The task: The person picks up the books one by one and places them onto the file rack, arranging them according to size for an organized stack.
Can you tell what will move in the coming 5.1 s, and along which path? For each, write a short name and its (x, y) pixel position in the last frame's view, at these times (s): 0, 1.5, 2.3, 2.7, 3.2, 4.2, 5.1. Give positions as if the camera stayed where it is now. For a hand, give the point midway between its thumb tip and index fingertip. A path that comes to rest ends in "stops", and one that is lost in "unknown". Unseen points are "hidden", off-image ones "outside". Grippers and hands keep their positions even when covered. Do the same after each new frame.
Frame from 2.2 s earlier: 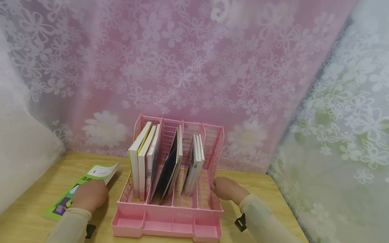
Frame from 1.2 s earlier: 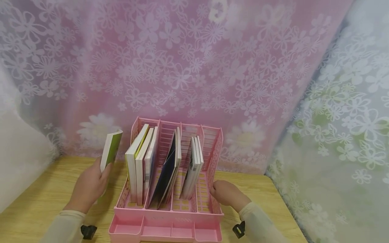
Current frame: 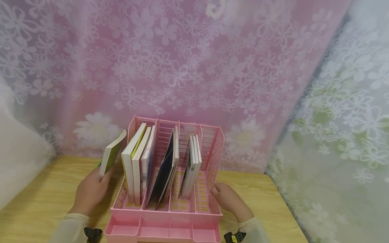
green paperback book: (112, 159) (71, 141) (149, 167) (174, 156) (185, 149) (196, 165) (192, 168)
left hand: (116, 171) (87, 151) (154, 182) (180, 174) (187, 168) (200, 184) (196, 187)

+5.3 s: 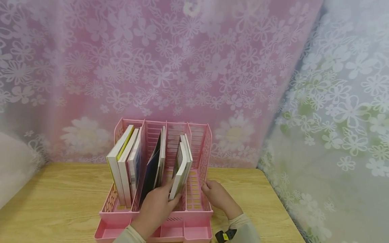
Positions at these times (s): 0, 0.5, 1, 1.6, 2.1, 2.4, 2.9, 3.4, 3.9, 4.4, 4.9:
green paperback book: (179, 169) (178, 171) (178, 169) (176, 168) (170, 163) (174, 162) (178, 163) stops
left hand: (184, 186) (184, 192) (181, 199) (181, 179) (175, 172) (177, 171) (178, 188) (183, 189) (181, 197) (112, 186) unknown

